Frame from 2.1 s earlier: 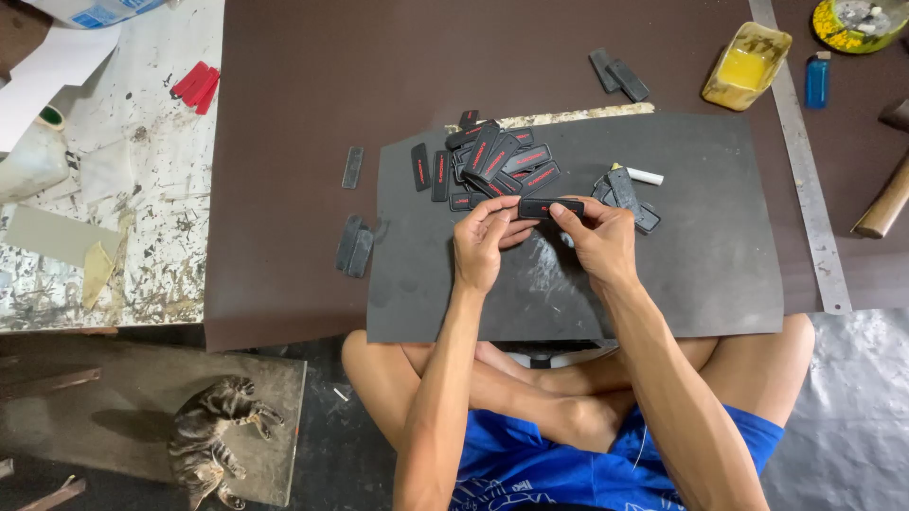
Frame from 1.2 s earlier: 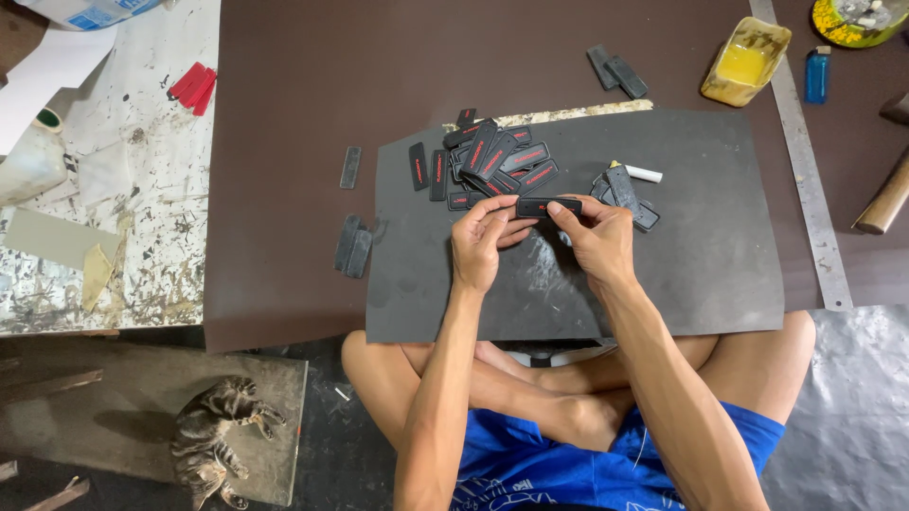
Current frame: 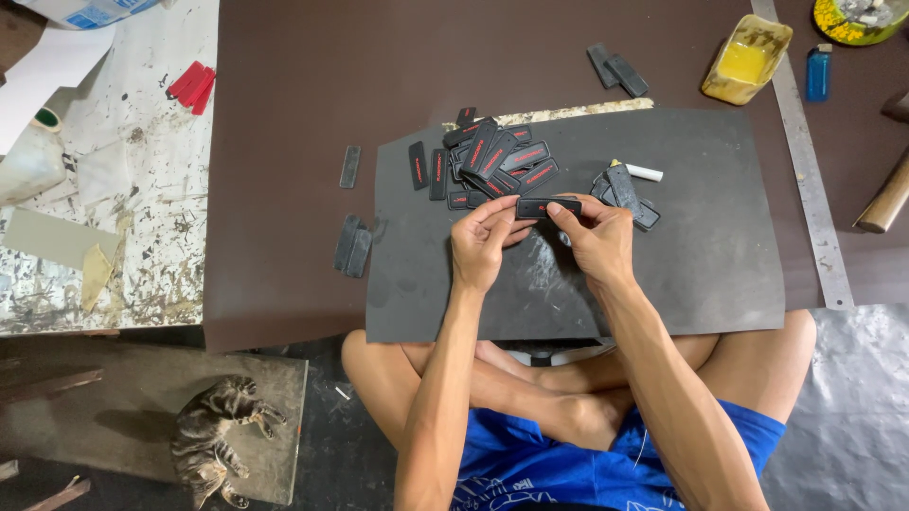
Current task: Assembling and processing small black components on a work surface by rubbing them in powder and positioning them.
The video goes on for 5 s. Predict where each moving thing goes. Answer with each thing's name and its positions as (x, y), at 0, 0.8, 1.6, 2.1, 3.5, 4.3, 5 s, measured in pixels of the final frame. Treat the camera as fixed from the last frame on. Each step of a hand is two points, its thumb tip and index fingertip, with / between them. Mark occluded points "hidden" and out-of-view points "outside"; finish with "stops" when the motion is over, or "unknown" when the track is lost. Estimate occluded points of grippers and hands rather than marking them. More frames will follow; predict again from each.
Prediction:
left hand: (510, 220)/(516, 200) (506, 226)/(517, 199) (520, 218)/(516, 200) (520, 217)/(516, 198) (519, 213)/(521, 205) (524, 218)/(527, 210) (519, 223)/(501, 188)

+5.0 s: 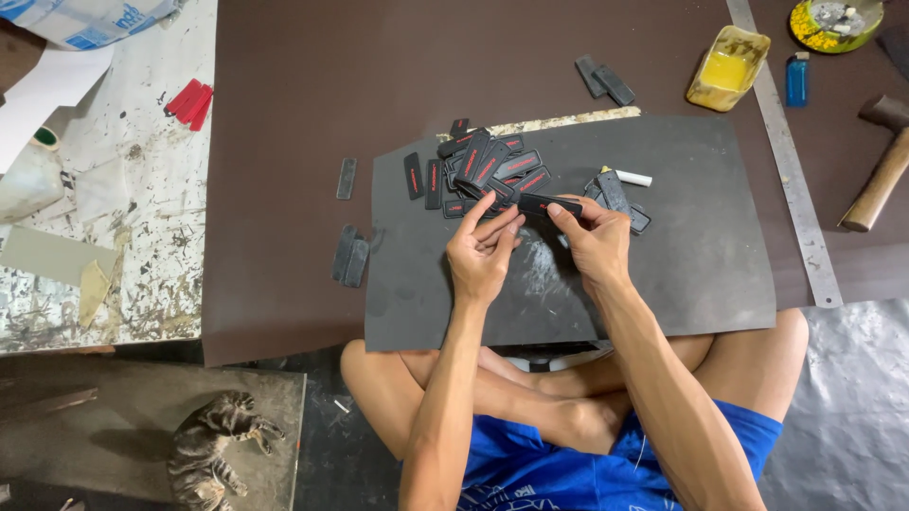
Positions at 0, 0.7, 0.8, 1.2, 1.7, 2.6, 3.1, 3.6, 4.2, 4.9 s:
black rubber tag with red lettering: (548, 207) (542, 215) (542, 215) (543, 218) (545, 217) (525, 215) (527, 217) (526, 222) (528, 225) (521, 222)
left hand: (513, 229)/(494, 195) (514, 224)/(488, 196) (514, 225)/(488, 196) (516, 225)/(497, 199) (529, 239)/(520, 214) (517, 231)/(512, 217) (521, 238)/(516, 221) (520, 240)/(514, 226) (526, 242)/(522, 232) (519, 231)/(513, 223)
right hand: (548, 210)/(552, 211) (539, 224)/(545, 219) (541, 224)/(546, 219) (540, 229)/(544, 220) (540, 224)/(543, 217) (552, 237)/(530, 214) (543, 241)/(530, 211) (536, 250)/(528, 219) (538, 249)/(530, 223) (533, 250)/(535, 233)

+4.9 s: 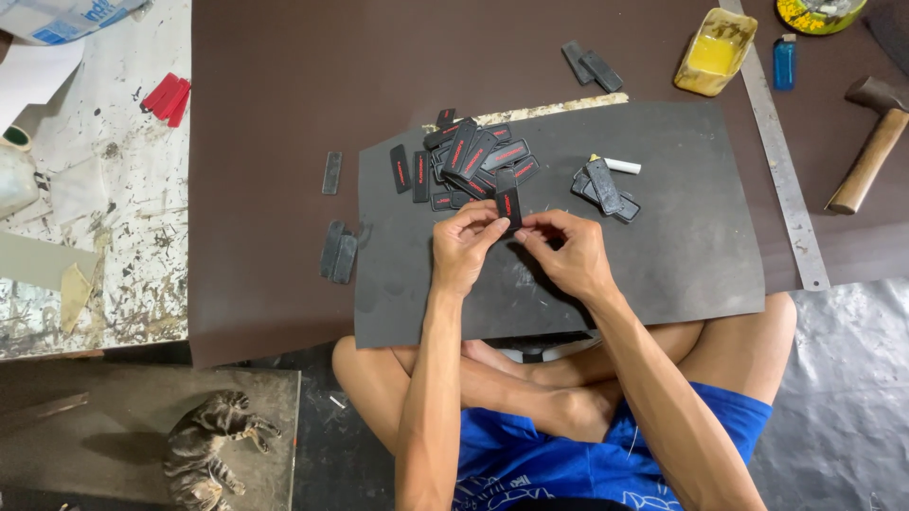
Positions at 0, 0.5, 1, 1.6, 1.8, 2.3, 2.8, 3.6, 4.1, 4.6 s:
left hand: (508, 222)/(502, 215) (509, 222)/(500, 212) (508, 225)/(503, 213) (503, 220)/(496, 209) (504, 219)/(497, 208) (490, 209)/(488, 199) (501, 206)/(497, 194) (508, 216)/(500, 201) stops
right hand: (523, 241)/(524, 225) (523, 231)/(522, 225) (523, 239)/(522, 239) (512, 242)/(518, 236) (512, 241)/(517, 236) (513, 246)/(518, 243) (512, 244)/(518, 243) (513, 246)/(517, 241) (516, 244)/(517, 240) (522, 237)/(522, 233)

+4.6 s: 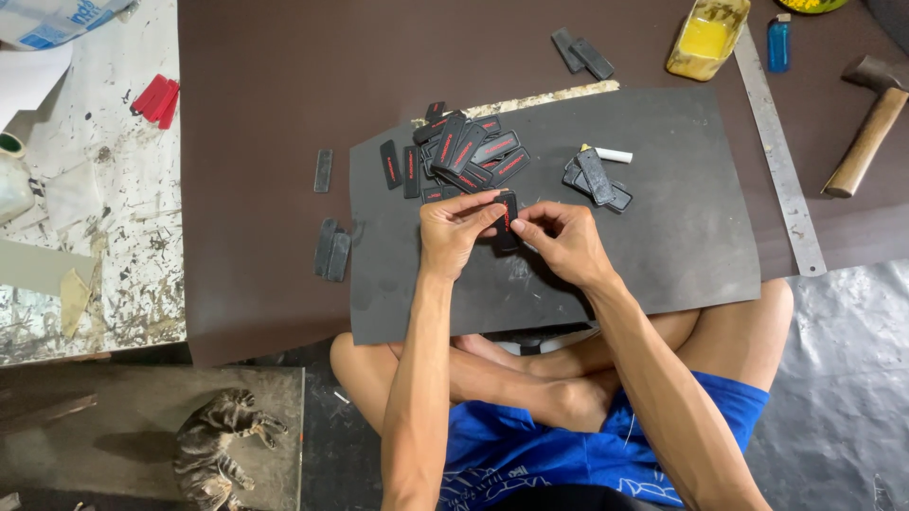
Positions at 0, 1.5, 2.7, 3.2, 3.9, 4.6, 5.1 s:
black rubber tag with red lettering: (506, 220) (512, 233) (513, 235) (513, 233) (527, 228) stops
left hand: (502, 208)/(492, 193) (510, 223)/(501, 206) (511, 222)/(491, 190) (510, 221)/(486, 182) (523, 250)/(496, 194) (512, 239)/(461, 177) (526, 226)/(505, 173)
right hand: (515, 229)/(515, 224) (522, 215)/(522, 214) (523, 216)/(523, 214) (522, 216)/(522, 215) (527, 215)/(528, 222) (520, 232)/(522, 239) (516, 244)/(519, 252)

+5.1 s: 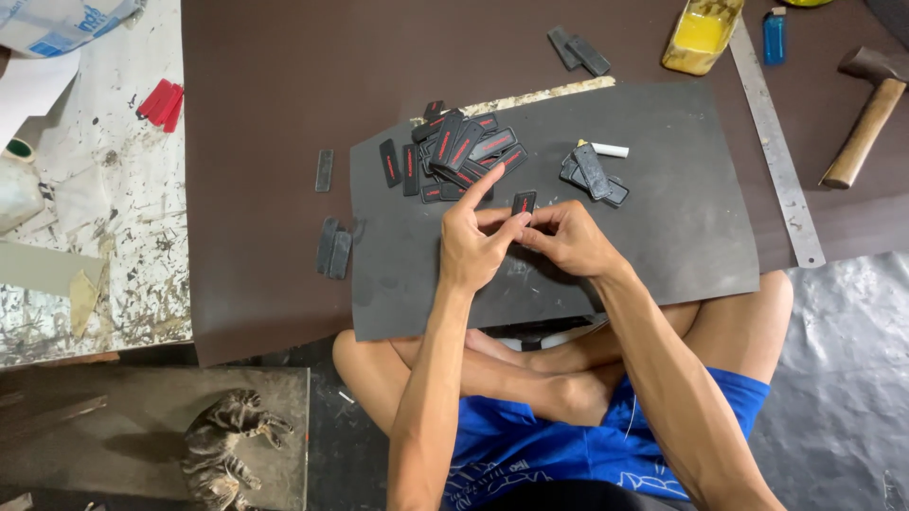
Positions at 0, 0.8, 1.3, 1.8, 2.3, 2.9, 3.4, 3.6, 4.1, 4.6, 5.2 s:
black rubber tag with red lettering: (521, 219) (516, 212) (530, 234) (527, 253) (533, 257) (529, 250) (535, 253) (537, 257) (533, 260) stops
left hand: (522, 220)/(501, 167) (513, 215)/(492, 177) (511, 252)/(507, 226) (498, 238)/(500, 210) (508, 295)/(514, 238) (505, 279)/(509, 234) (533, 276)/(539, 230) (539, 285)/(541, 232) (548, 292)/(549, 250) (544, 308)/(541, 256) (514, 314)/(512, 260)
right hand: (514, 237)/(517, 246) (515, 238)/(524, 248) (538, 234)/(534, 208) (557, 242)/(569, 243) (571, 293)/(557, 238) (553, 280)/(531, 233) (580, 276)/(558, 235) (591, 283)/(568, 234) (590, 277)/(566, 241) (581, 283)/(561, 251) (570, 291)/(548, 261)

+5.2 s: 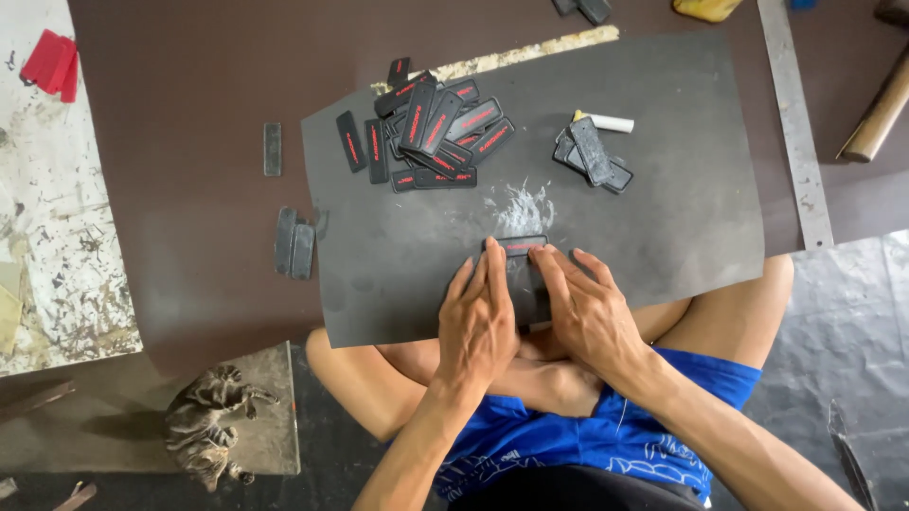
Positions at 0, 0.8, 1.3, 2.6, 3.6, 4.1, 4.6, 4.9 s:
left hand: (494, 299)/(494, 238) (466, 292)/(463, 223) (482, 290)/(490, 236) (529, 289)/(529, 232) (554, 308)/(560, 253) (485, 310)/(475, 242) (511, 313)/(501, 251) (543, 302)/(522, 252)
right hand: (561, 283)/(536, 244) (532, 291)/(502, 240) (541, 282)/(512, 227) (551, 297)/(555, 224) (592, 288)/(586, 228) (558, 280)/(531, 229) (553, 293)/(528, 240) (557, 298)/(547, 237)

